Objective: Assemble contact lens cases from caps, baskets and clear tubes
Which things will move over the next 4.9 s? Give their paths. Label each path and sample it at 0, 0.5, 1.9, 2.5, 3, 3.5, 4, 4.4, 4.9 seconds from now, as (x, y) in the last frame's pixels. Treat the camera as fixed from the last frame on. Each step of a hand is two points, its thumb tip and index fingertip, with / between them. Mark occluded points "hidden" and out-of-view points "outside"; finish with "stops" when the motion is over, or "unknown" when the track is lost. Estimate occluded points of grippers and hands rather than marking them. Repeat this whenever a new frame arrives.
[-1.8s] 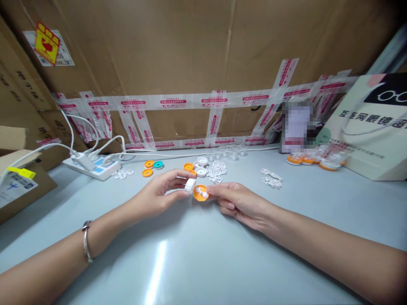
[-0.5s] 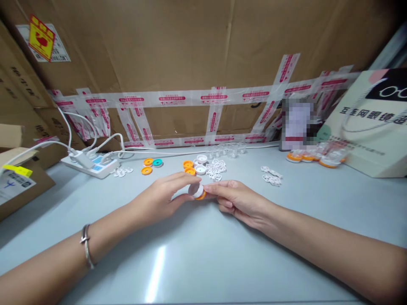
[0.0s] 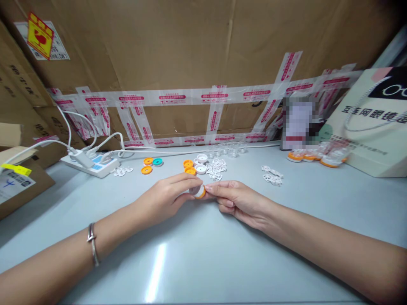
white round cap: (197, 191) (198, 193) (197, 187) (197, 190) (196, 187) (197, 187) (200, 189) (197, 182) (194, 187)
orange cap with gears: (202, 194) (203, 195) (204, 186) (203, 188) (202, 184) (203, 187) (200, 196) (201, 190) (198, 196)
left hand: (191, 193)/(205, 187) (191, 195)/(204, 190) (197, 195)/(203, 183) (197, 197)/(198, 191) (200, 196)/(194, 188) (198, 194)/(202, 185) (196, 201)/(211, 180) (195, 192)/(204, 181) (192, 198)/(203, 173)
right hand: (203, 188)/(206, 194) (202, 191)/(204, 194) (203, 183)/(207, 187) (203, 186)/(203, 188) (202, 185)/(206, 187) (201, 185)/(202, 187) (203, 181)/(199, 184) (206, 181)/(204, 183) (203, 184)/(204, 186)

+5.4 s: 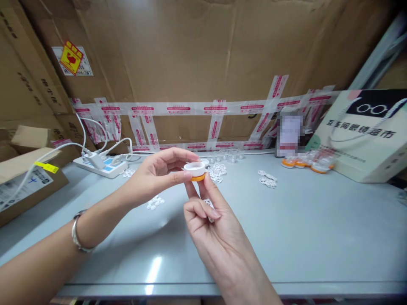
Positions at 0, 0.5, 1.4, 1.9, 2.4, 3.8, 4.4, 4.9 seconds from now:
left hand: (193, 174)/(198, 162) (189, 169)/(195, 159) (187, 168)/(188, 167) (186, 169)/(188, 168) (189, 167)/(189, 169) (195, 183)/(191, 185) (192, 182)/(188, 186) (197, 179)/(190, 184)

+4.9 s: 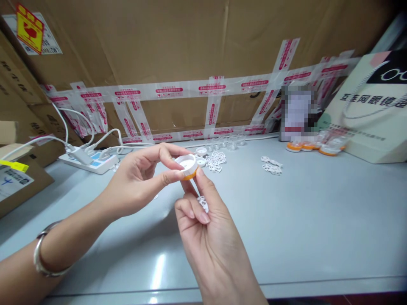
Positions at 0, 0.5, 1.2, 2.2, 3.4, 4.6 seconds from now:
white round cap: (186, 165) (184, 171) (177, 182) (183, 181) (181, 169) (191, 168)
orange cap with gears: (189, 175) (188, 181) (184, 188) (180, 187) hidden (197, 168)
white lens basket: (203, 203) (200, 209) (196, 216) (198, 215) (210, 179) hidden
left hand: (185, 172)/(176, 179) (179, 180)/(167, 185) (172, 192)/(193, 175) (169, 175)/(194, 169) (183, 179)/(191, 149) (188, 172)/(198, 159)
right hand: (197, 167)/(197, 165) (195, 173)/(193, 170) (192, 181)/(188, 177) (195, 183)/(189, 185) (190, 163)/(194, 169) (198, 161)/(197, 171)

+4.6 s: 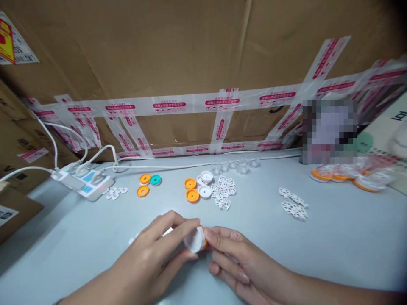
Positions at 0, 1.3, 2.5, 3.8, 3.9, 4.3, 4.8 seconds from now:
white round cap: (194, 239) (196, 250) (195, 229) (191, 236) (191, 236) (186, 238) (180, 241)
orange cap with gears: (203, 238) (196, 258) (201, 240) (201, 247) (201, 246) (197, 250) (196, 257)
white lens basket: hidden (228, 267) (231, 245) (232, 253) (232, 251) (229, 255) (228, 255)
small white gear: hidden hidden hidden (198, 239) (197, 238) (195, 242) (194, 255)
left hand: (190, 247)/(204, 226) (189, 256)/(201, 251) (189, 234)/(187, 243) (194, 244)/(197, 233) (196, 243)/(198, 234) (197, 241)/(192, 241) (187, 253)/(196, 258)
right hand: (203, 227)/(202, 241) (200, 231)/(200, 251) (197, 253)/(194, 226) (196, 269)/(198, 237) (195, 266)/(197, 232) (195, 274)/(197, 243) (196, 276)/(189, 244)

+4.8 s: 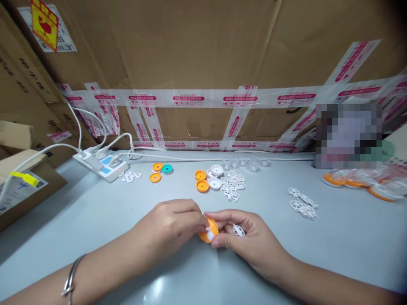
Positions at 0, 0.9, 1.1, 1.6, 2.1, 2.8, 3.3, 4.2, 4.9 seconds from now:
white round cap: (201, 212) (201, 212) (201, 212) (201, 212) (201, 212) (195, 198) (205, 207) (214, 212) (216, 210)
orange cap with gears: (209, 230) (211, 236) (209, 238) (208, 238) (217, 216) (222, 214) (219, 211) (223, 213) (226, 211)
white lens basket: (238, 230) (238, 233) (239, 234) (238, 234) (247, 224) (251, 223) (248, 220) (248, 216) (252, 215)
small white gear: (207, 228) hidden hidden (208, 235) (215, 210) (222, 208) (220, 205) hidden hidden
left hand: (201, 225)/(208, 231) (197, 240)/(216, 246) (198, 230)/(214, 238) (207, 230)/(207, 231) (194, 203)/(196, 199) (195, 205)/(203, 190) (205, 217)/(210, 197) (204, 218)/(217, 208) (207, 217)/(216, 205)
right hand: (208, 245)/(202, 219) (209, 248)/(199, 223) (210, 252)/(200, 225) (208, 249)/(199, 226) (214, 227)/(212, 209) (217, 228)/(226, 212) (215, 223)/(227, 212) (215, 225)/(223, 213) (218, 225)/(226, 216)

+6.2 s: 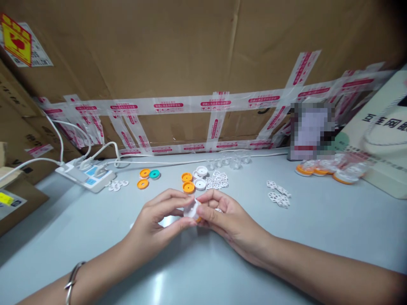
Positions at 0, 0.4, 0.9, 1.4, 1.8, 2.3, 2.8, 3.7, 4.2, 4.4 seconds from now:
white round cap: (192, 211) (193, 210) (190, 218) (194, 233) (191, 243) (189, 240) (191, 241) (176, 209) (184, 217) (185, 221)
orange cap with gears: (199, 218) (193, 217) (190, 227) (184, 240) (181, 252) (181, 248) (183, 249) (179, 216) (176, 223) (179, 226)
white lens basket: (218, 210) (221, 213) (224, 217) (213, 205) (192, 224) (189, 230) (187, 230) (178, 196) (187, 203) (191, 204)
clear plastic tube: (246, 160) (246, 160) (246, 160) (246, 160) (246, 160) (246, 160) (246, 160) (239, 161) (203, 178) (196, 194)
left hand: (191, 218)/(200, 204) (191, 226)/(200, 206) (176, 225)/(188, 216) (191, 233)/(195, 219) (188, 248)/(195, 230) (189, 239)/(196, 226) (188, 242)/(195, 232) (166, 218)/(182, 212) (172, 223)/(188, 222) (174, 226)/(192, 227)
right hand: (195, 208)/(201, 203) (196, 201)/(198, 210) (210, 191)/(206, 204) (208, 198)/(210, 192) (200, 220)/(191, 223) (199, 227)/(184, 230) (199, 231)/(188, 244) (229, 166)/(230, 160) (206, 176)/(206, 165) (194, 200)/(192, 185)

